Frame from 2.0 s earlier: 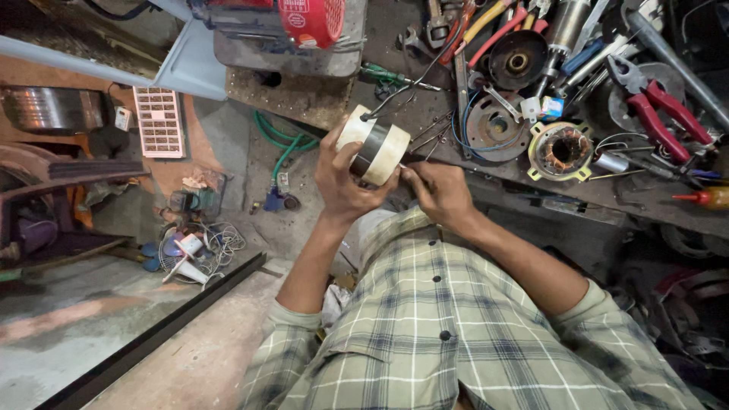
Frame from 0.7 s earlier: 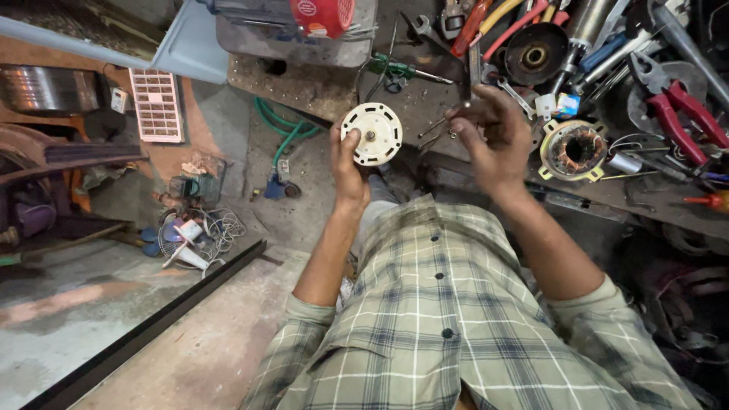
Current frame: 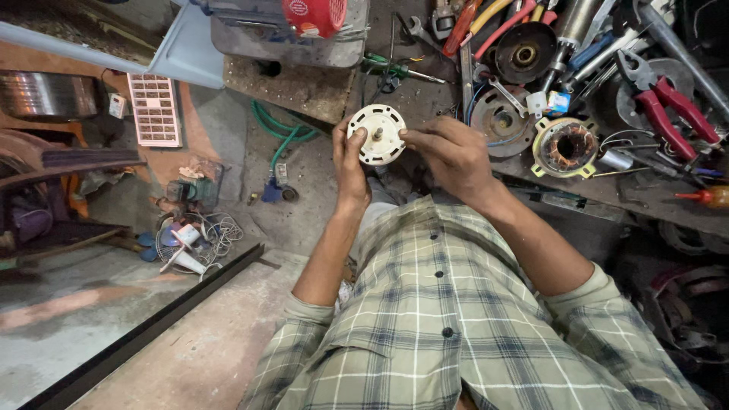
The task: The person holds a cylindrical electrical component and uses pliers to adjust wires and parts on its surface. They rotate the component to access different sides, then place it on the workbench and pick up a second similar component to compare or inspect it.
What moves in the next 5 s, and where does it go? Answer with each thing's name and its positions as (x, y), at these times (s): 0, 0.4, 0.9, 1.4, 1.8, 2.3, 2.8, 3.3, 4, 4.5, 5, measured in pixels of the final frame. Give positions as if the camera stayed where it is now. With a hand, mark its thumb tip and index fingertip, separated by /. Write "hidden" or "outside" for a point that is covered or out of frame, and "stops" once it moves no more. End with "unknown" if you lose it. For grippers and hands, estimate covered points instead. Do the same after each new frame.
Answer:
cream cylindrical electric motor: (377, 136) (378, 140) (375, 140) (373, 140) (370, 149) (358, 140) (375, 125) (363, 130) (373, 154) (376, 156) (398, 157)
red-handled pliers: (661, 100) (661, 100) (661, 100) (661, 100) (661, 100) (655, 98) (477, 182) (463, 164) (678, 152) stops
long thin bolt: hidden hidden hidden hidden hidden hidden hidden hidden (425, 138) (427, 132) (417, 125)
left hand: (360, 132)/(356, 117) (357, 132)/(362, 120) (352, 133)/(359, 118) (346, 128)/(373, 122) (343, 138)/(367, 133) (331, 134)/(350, 126) (355, 125)/(357, 104) (344, 128)/(346, 110) (359, 155)/(348, 121) (364, 158)/(355, 126) (387, 157)/(379, 123)
right hand: (413, 147)/(405, 132) (409, 145)/(400, 133) (398, 160)/(393, 149) (395, 173)/(381, 134) (387, 185)/(377, 151) (623, 131)/(673, 85) (463, 175)/(488, 143) (480, 177)/(483, 142) (585, 114)/(588, 102) (439, 135)/(434, 125) (426, 127)/(432, 114)

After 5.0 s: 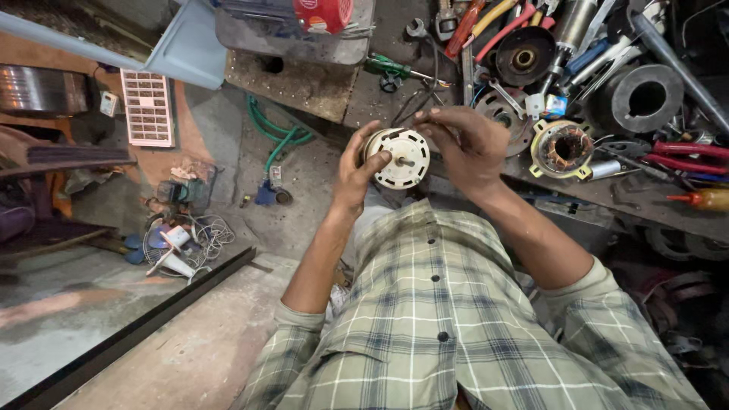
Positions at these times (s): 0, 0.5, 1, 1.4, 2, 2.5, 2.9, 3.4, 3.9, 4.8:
cream cylindrical electric motor: (398, 157) (399, 156) (401, 150) (395, 151) (392, 151) (396, 157) (383, 168) (389, 155) (393, 155) (406, 173)
red-handled pliers: (672, 156) (672, 156) (672, 156) (672, 156) (672, 156) (672, 156) (672, 156) (665, 159) (660, 143) (471, 128)
long thin bolt: (423, 120) (409, 141) (406, 144) (408, 145) (410, 137) hidden hidden hidden hidden hidden
left hand: (387, 156)/(379, 123) (396, 157)/(370, 112) (402, 154)/(371, 109) (396, 154)/(368, 112) (401, 158)/(365, 111) (403, 166)/(374, 112) (368, 160)/(373, 134) (376, 163)/(380, 126) (372, 150)/(388, 124) (394, 167)/(400, 138)
right hand: (427, 125)/(434, 112) (421, 152)/(423, 145) (415, 162)/(422, 158) (424, 158)/(430, 150) (417, 156)/(422, 145) (415, 155)/(414, 129) (644, 167)/(670, 129) (673, 178)/(671, 158) (618, 156)/(639, 150) (497, 162)/(487, 117)

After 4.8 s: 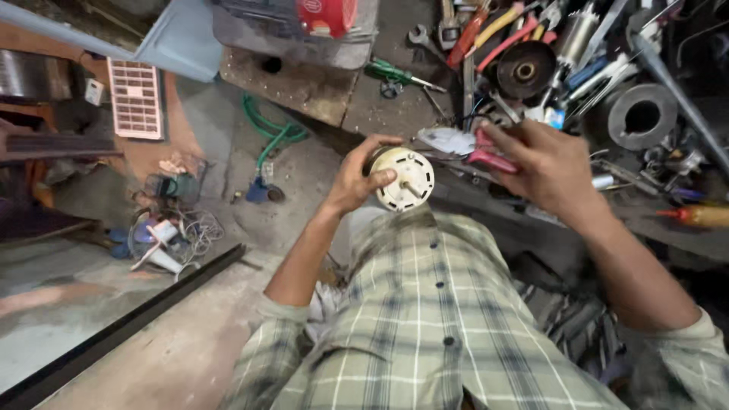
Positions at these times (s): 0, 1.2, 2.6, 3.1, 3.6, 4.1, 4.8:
cream cylindrical electric motor: (402, 179) (373, 165) (394, 164) (393, 166) (390, 168) (394, 170) (394, 175)
red-handled pliers: (476, 148) (678, 158) stops
long thin bolt: (435, 105) (435, 105) (434, 165) (437, 167) (432, 163) (440, 174) (436, 178)
left hand: (391, 173)/(397, 143) (349, 152)/(359, 135) (382, 150)/(380, 133) (387, 154)/(379, 136) (388, 158)/(377, 139) (385, 155)/(379, 139) (384, 161)/(380, 145)
right hand: (493, 171)/(485, 127) (467, 126)/(465, 111) (425, 162)/(427, 151) (431, 166)/(426, 154) (426, 165)/(426, 157) (429, 169)/(428, 157) (428, 175)/(425, 163)

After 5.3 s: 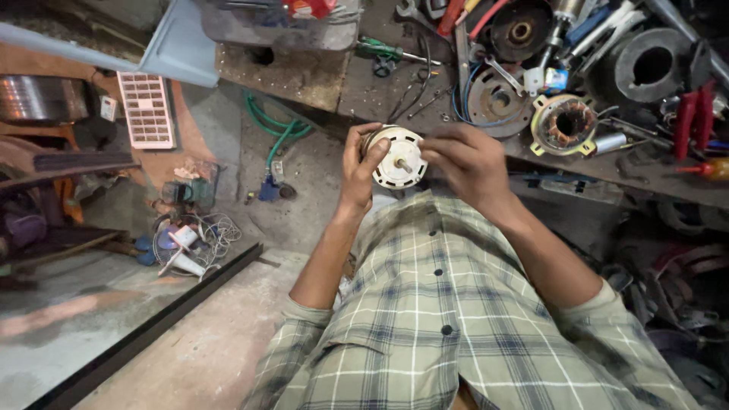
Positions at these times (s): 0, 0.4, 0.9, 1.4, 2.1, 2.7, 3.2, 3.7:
cream cylindrical electric motor: (395, 158) (397, 167) (375, 168) (385, 155) (396, 150) (362, 149) (384, 135) (381, 127)
red-handled pliers: (695, 106) (695, 106) (695, 106) (695, 107) (473, 140) (656, 88) (664, 89) (664, 89)
long thin bolt: (424, 106) (424, 106) (424, 106) (424, 106) (424, 106) (424, 106) (422, 107) (442, 101)
left hand: (385, 143)/(380, 127) (385, 164)/(380, 135) (355, 156)/(362, 132) (366, 139)/(375, 120) (386, 133)/(385, 117) (341, 136)/(347, 124) (363, 132)/(362, 115) (361, 131)/(352, 122)
right hand: (424, 154)/(425, 138) (420, 160)/(412, 128) (455, 132)/(454, 106) (679, 122)/(706, 104) (478, 159)/(468, 123) (619, 115)/(661, 74) (430, 131)/(423, 112) (446, 114)/(457, 85)

